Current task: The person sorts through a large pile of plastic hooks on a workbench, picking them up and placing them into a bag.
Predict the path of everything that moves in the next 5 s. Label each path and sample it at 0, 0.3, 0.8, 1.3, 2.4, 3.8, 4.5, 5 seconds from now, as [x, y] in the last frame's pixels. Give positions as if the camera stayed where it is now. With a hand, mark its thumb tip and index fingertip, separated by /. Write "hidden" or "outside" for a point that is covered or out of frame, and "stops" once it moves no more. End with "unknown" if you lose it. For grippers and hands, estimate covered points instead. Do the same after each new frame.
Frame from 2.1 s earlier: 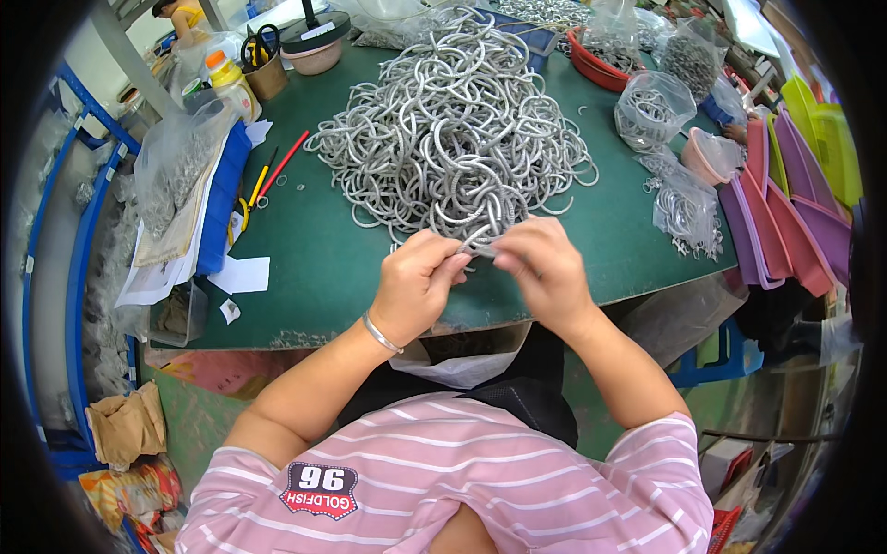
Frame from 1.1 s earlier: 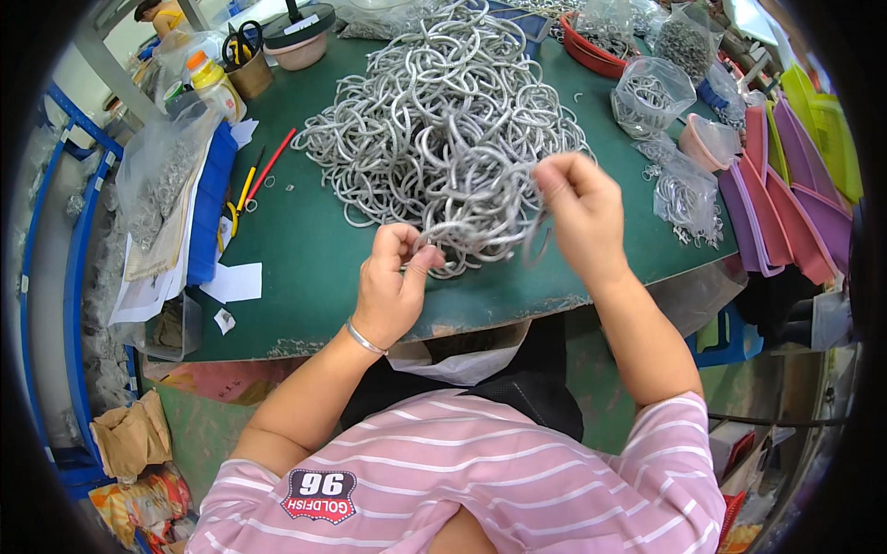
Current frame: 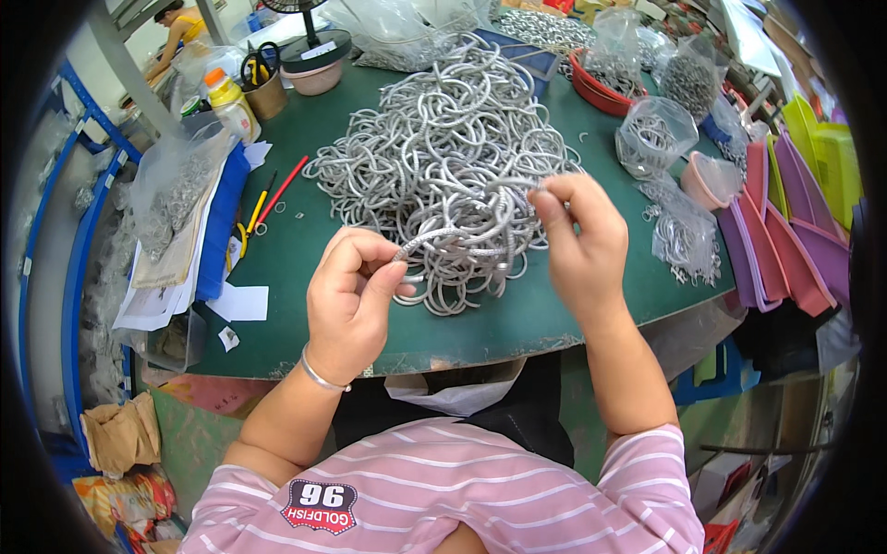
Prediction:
tangled clump of silver hooks: [468, 233] [463, 254] [486, 247] [499, 217] [496, 242] [481, 173] hidden hidden
few silver C-shaped hooks: hidden hidden hidden hidden hidden [424, 126] [383, 193] [434, 394]
silver C-shaped hook: hidden hidden hidden hidden hidden [545, 318] [546, 340] [538, 390]
left hand: [398, 260]/[397, 255] [437, 304]/[444, 298] [444, 267]/[445, 259] [453, 272]/[464, 260] [478, 206]/[471, 194] [428, 128]/[424, 118] [395, 194]/[398, 177] [440, 379]/[450, 375]
right hand: [533, 202]/[541, 195] [472, 311]/[475, 304] [541, 237]/[543, 242] [550, 110]/[551, 129] [543, 252]/[543, 244] [549, 179]/[549, 169] [563, 320]/[560, 312] [551, 376]/[541, 372]

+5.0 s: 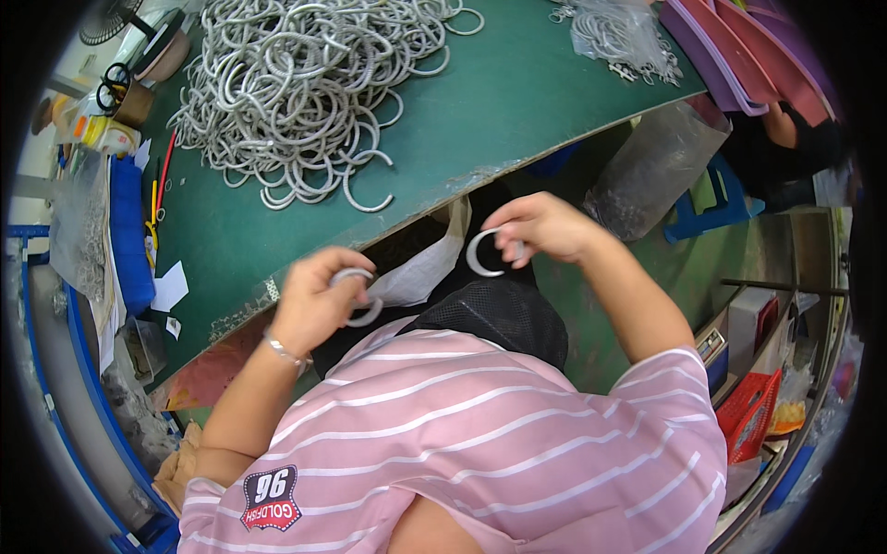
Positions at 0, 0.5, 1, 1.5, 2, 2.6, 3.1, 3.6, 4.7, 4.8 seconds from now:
bunch of silver C-shaped hooks: hidden hidden [304, 194] [305, 205] [303, 192] [314, 185] [305, 180] [274, 194] [258, 245] [250, 249]
bunch of silver C-shaped hooks: hidden hidden [430, 134] [412, 91] [399, 136] [452, 165] [361, 198] [379, 167] [390, 160] [393, 160]
left hand: [358, 277]/[368, 268] [362, 261]/[366, 249] [303, 222]/[283, 211] [308, 201]/[294, 196] [289, 180]/[278, 184] [317, 192]/[315, 192] [322, 210]/[314, 206] [272, 211]/[269, 209] [243, 249]/[249, 231] [236, 250]/[240, 237]
right hand: [500, 231]/[487, 230] [407, 254]/[403, 244] [440, 118]/[435, 112] [441, 87]/[438, 89] [394, 130]/[408, 124] [457, 144]/[460, 149] [363, 184]/[353, 173] [389, 154]/[364, 149] [378, 150]/[381, 154] [384, 150]/[384, 152]

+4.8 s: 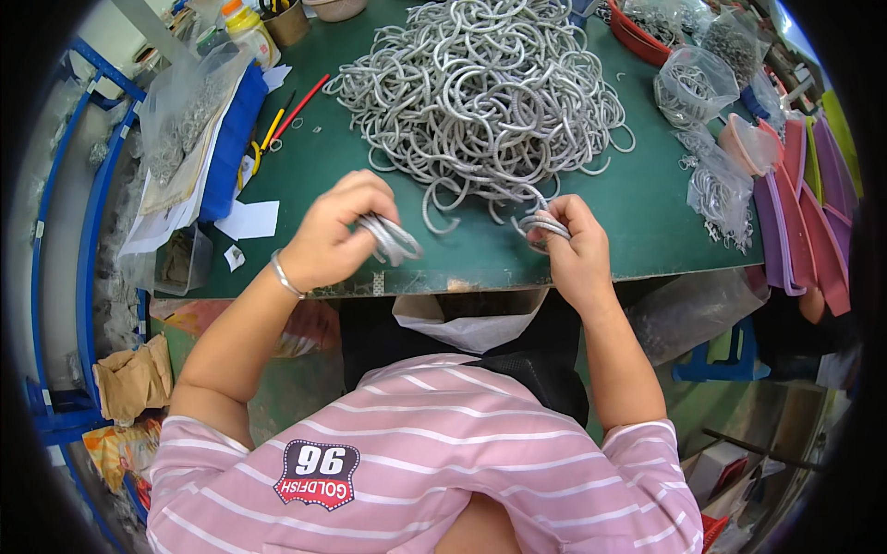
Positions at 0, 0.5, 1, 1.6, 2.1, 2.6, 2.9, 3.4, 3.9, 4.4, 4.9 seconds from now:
bunch of silver C-shaped hooks: [391, 237] [447, 228] [402, 203] [448, 219] [468, 264] [399, 218] [421, 232] [421, 236] [420, 249] [382, 218] [463, 331]
bunch of silver C-shaped hooks: [542, 230] [517, 257] [495, 226] [489, 228] [556, 250] [555, 226] [552, 226] [588, 184] [601, 180] [606, 201] [602, 202]
left hand: [374, 229]/[390, 221] [431, 205]/[432, 191] [424, 168]/[396, 171] [439, 194]/[442, 184] [454, 230]/[470, 219] [407, 179]/[418, 182] [426, 202]/[430, 196] [448, 221]/[440, 205] [441, 234]/[422, 223] [378, 199]/[374, 189] [457, 312]/[470, 311]
right hand: [539, 218]/[538, 220] [505, 227]/[522, 221] [510, 216]/[503, 202] [499, 221]/[492, 196] [561, 230]/[553, 216] [566, 205]/[558, 193] [562, 207]/[552, 194] [583, 179]/[587, 172] [593, 169]/[600, 165] [595, 184]/[600, 169] [597, 179]/[597, 181]

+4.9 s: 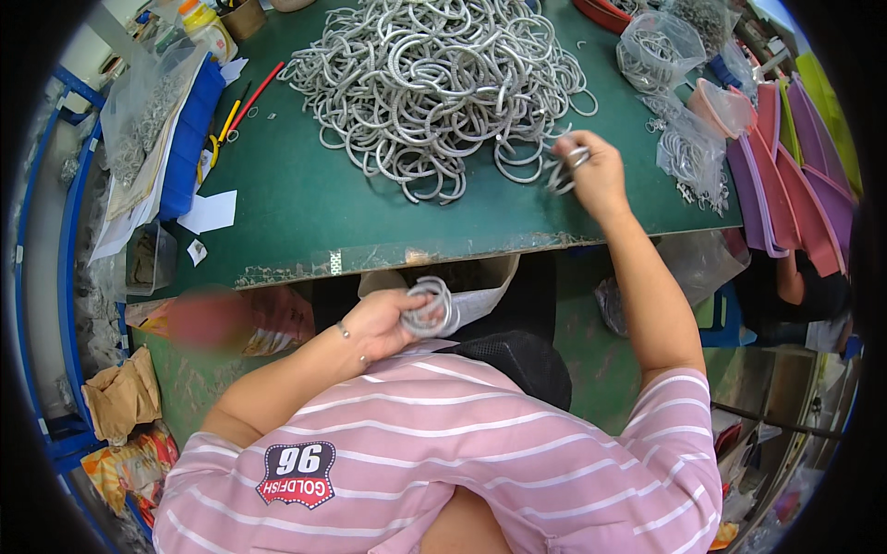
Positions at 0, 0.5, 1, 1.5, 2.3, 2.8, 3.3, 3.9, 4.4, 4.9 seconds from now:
bunch of silver C-shaped hooks: [565, 166] [578, 134] [566, 192] [600, 146] [594, 146] [561, 170] [550, 231] hidden hidden hidden
bunch of silver C-shaped hooks: hidden hidden hidden hidden hidden hidden hidden hidden [524, 162] [479, 200]
left hand: [422, 288]/[436, 287] [443, 317]/[442, 299] [395, 182]/[385, 170] [381, 173]/[377, 156] [420, 204]/[418, 190] [495, 207]/[516, 185] [477, 184]/[495, 158] [478, 182]/[486, 162] [493, 197]/[503, 173] [415, 195]/[409, 182]
right hand: [559, 143]/[558, 145] [577, 117]/[576, 114] [558, 169]/[558, 152] [596, 120]/[593, 126] [611, 117]/[607, 119] [553, 164]/[571, 159] [558, 234]/[562, 221] [431, 270]/[429, 261] [507, 178]/[511, 180] [495, 199]/[497, 189]

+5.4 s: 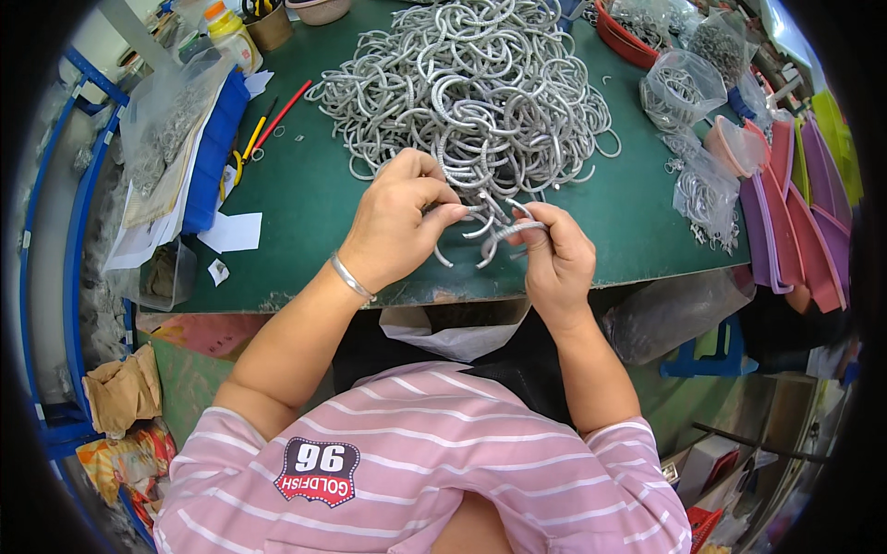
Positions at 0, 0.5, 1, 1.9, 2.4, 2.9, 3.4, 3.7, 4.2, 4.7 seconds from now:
bunch of silver C-shaped hooks: [509, 237] [480, 245] [532, 221] [518, 275] [524, 277] [496, 269] [508, 250] [504, 256] [532, 268] [472, 277]
left hand: [455, 220]/[453, 205] [438, 260]/[432, 222] [460, 259]/[449, 234] [482, 257]/[473, 234] [463, 259]/[458, 232] [439, 250]/[434, 242] [473, 294]/[458, 215] [444, 283]/[440, 206] [455, 247]/[450, 209] [449, 232]/[446, 224]
right hand: [520, 223]/[520, 208] [495, 220]/[507, 223] [531, 223]/[525, 216] [498, 245]/[515, 211] [503, 267]/[516, 262] [496, 256]/[485, 231] [508, 226]/[503, 212] [525, 249]/[511, 236] [531, 234]/[531, 238] [451, 270]/[466, 253]

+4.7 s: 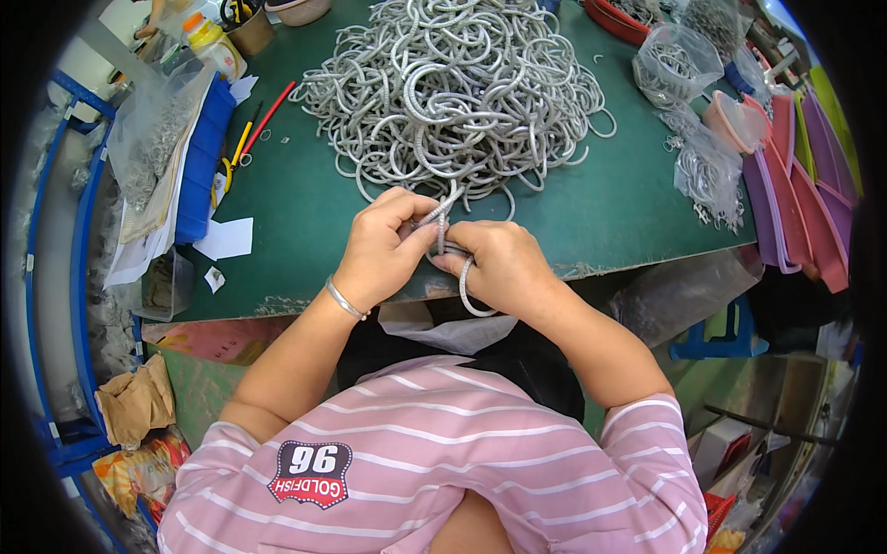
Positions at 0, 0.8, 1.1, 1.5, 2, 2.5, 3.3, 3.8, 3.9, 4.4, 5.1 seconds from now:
bunch of silver C-shaped hooks: [464, 270] [537, 232] [530, 313] hidden hidden hidden hidden hidden hidden hidden hidden
pair of silver C-shaped hooks: hidden [437, 209] [438, 214] [440, 290] [420, 313] hidden hidden hidden hidden hidden hidden
small cluster of silver hooks: hidden hidden hidden hidden hidden [502, 215] [544, 262] [458, 332] [461, 318] hidden hidden
tangled clump of silver hooks: hidden hidden hidden hidden hidden hidden hidden hidden hidden [464, 128] [482, 122]
left hand: [437, 225]/[434, 217] [437, 250]/[433, 234] [436, 248]/[430, 223] [439, 259]/[426, 256] [418, 339]/[444, 297] [460, 313]/[478, 297] [482, 299]/[485, 301] [494, 360]/[510, 346] [494, 362]/[505, 350] [420, 156]/[444, 132] [414, 115]/[412, 104]
right hand: [443, 264]/[457, 246] [529, 213]/[534, 210] [522, 308]/[523, 304] [453, 302]/[454, 295] [498, 333]/[484, 321] [502, 237]/[508, 227] [541, 217]/[538, 192] [482, 338]/[474, 322] [489, 339]/[480, 324] [504, 136]/[497, 130] [542, 82]/[537, 76]

